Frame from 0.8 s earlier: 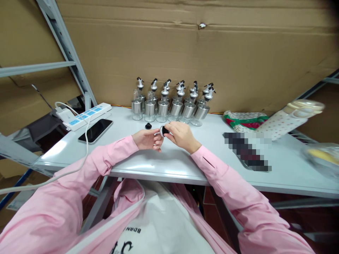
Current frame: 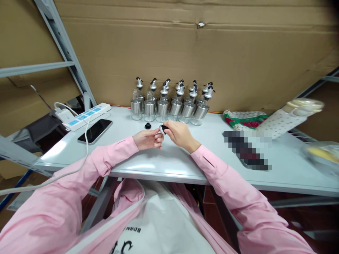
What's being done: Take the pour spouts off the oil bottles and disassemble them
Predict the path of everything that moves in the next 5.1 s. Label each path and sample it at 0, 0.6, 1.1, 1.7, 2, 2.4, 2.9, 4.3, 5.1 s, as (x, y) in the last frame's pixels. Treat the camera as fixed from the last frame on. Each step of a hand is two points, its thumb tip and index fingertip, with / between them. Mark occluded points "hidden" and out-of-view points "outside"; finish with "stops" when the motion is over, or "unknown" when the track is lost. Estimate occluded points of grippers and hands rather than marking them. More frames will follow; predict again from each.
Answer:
left hand: (162, 128)/(155, 137) (162, 129)/(155, 137) (164, 134)/(157, 141) (160, 131)/(158, 139) (159, 124)/(158, 143) (163, 130)/(158, 138) (162, 134)/(156, 139) (159, 127)/(152, 134) (159, 133)/(156, 134)
right hand: (164, 131)/(162, 128) (164, 128)/(164, 131) (165, 127)/(168, 135) (168, 126)/(167, 131) (165, 131)/(163, 128) (165, 130)/(164, 130) (164, 129)/(164, 133) (163, 128)/(159, 124) (166, 125)/(167, 134)

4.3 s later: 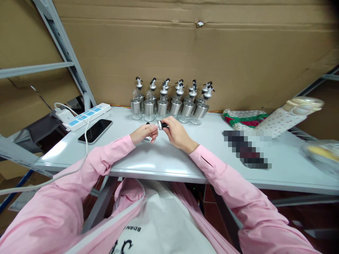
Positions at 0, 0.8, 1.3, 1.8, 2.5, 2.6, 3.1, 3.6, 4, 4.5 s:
silver pour spout body: (159, 126) (162, 130) (157, 128) (154, 124) (151, 126) (152, 130) (151, 138) stops
black round spout stopper: (164, 126) (165, 129) (161, 128) (159, 124) (160, 124) (161, 123) (160, 126) (159, 128) (155, 130) (142, 120)
left hand: (159, 126)/(152, 134) (159, 133)/(156, 133) (155, 130)/(151, 128) (152, 125)/(147, 128) (148, 123)/(146, 128) (151, 127)/(149, 130) (150, 132)/(151, 134) (156, 142)/(155, 136) (157, 135)/(155, 127) (142, 122)/(142, 120)
right hand: (163, 128)/(159, 124) (166, 125)/(167, 134) (161, 126)/(159, 129) (159, 128)/(157, 125) (164, 126)/(160, 125) (165, 126)/(161, 125) (164, 128)/(160, 126) (163, 129)/(159, 128) (160, 131)/(156, 132) (161, 130)/(156, 125)

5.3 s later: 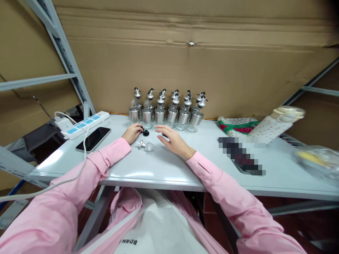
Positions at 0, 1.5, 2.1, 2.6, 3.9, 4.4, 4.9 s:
glass oil bottle with steel sleeve: (160, 117) (160, 117) (160, 117) (159, 117) (159, 152) (160, 155) (161, 155)
silver pour spout with black stopper: (160, 101) (160, 101) (160, 101) (161, 100) (165, 129) (164, 129) (165, 126)
left hand: (141, 131)/(144, 132) (135, 128)/(144, 125) (137, 122)/(144, 116) (150, 133)/(150, 131) (164, 163)/(162, 144) (163, 163)/(163, 148) (165, 164)/(162, 151)
right hand: (159, 137)/(154, 133) (173, 131)/(163, 128) (163, 111)/(166, 104) (158, 101)/(160, 101) (167, 135)/(160, 128) (165, 135)/(159, 127) (169, 129)/(160, 128)

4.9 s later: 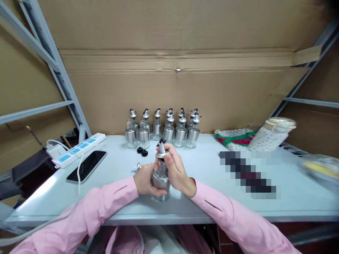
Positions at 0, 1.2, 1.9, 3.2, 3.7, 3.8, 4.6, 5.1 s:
glass oil bottle with steel sleeve: (160, 183) (162, 136) (156, 136) stops
silver pour spout with black stopper: (162, 152) (172, 122) (160, 122) (154, 162) (155, 167) (155, 167) (145, 152) (147, 155)
black spout lever: (164, 142) hidden hidden (158, 159) (162, 159) (161, 160) (155, 188) (172, 153)
small black spout cap: (158, 144) hidden hidden hidden hidden hidden (148, 143) (150, 146)
left hand: (166, 192)/(163, 174) (156, 171)/(154, 166) (155, 170)/(154, 168) (159, 169)/(155, 158) (160, 172)/(157, 163) (160, 172)/(157, 164) (150, 156)/(146, 151) (151, 158)/(148, 153)
right hand: (166, 154)/(158, 152) (166, 122)/(165, 121) (160, 126)/(158, 121) (154, 164)/(156, 158) (158, 166)/(162, 161) (162, 161)/(164, 164) (158, 186)/(156, 186) (176, 151)/(175, 153)

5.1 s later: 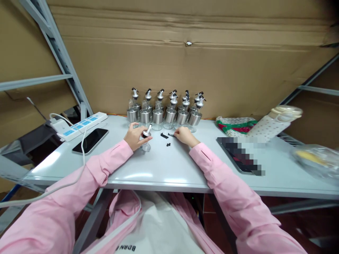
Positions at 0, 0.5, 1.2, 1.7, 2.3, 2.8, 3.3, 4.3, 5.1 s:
silver pour spout with black stopper: (147, 133) (148, 135) (148, 135) (149, 136) (149, 136) (149, 136) (150, 135) (150, 136) (152, 140)
left hand: (151, 137)/(148, 133) (153, 139)/(150, 135) (153, 140)/(150, 136) (153, 141)/(150, 136) (153, 141)/(150, 136) (153, 141)/(150, 136) (153, 141)/(150, 136) (153, 141)/(151, 137) (155, 148)/(153, 140)
right hand: (175, 133)/(174, 135) (174, 135)/(169, 135) (172, 134)/(166, 137) (172, 136)/(164, 139) (175, 135)/(167, 136) (172, 133)/(167, 134) (169, 135)/(165, 137) (168, 137)/(164, 135) (160, 135)/(156, 135)

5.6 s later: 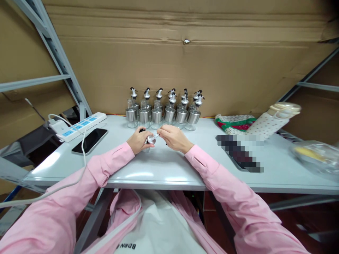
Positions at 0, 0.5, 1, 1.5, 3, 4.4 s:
small black spout cap: hidden hidden hidden (160, 132) (168, 142) (166, 144)
left hand: (155, 147)/(153, 138) (153, 143)/(152, 134) (153, 145)/(154, 135) (152, 136)/(152, 131) (152, 139)/(150, 132) (154, 140)/(152, 133)
right hand: (160, 135)/(156, 134) (160, 134)/(158, 133) (159, 133)/(158, 132) (161, 132)/(161, 137) (174, 145)/(167, 142) (167, 147)/(164, 145)

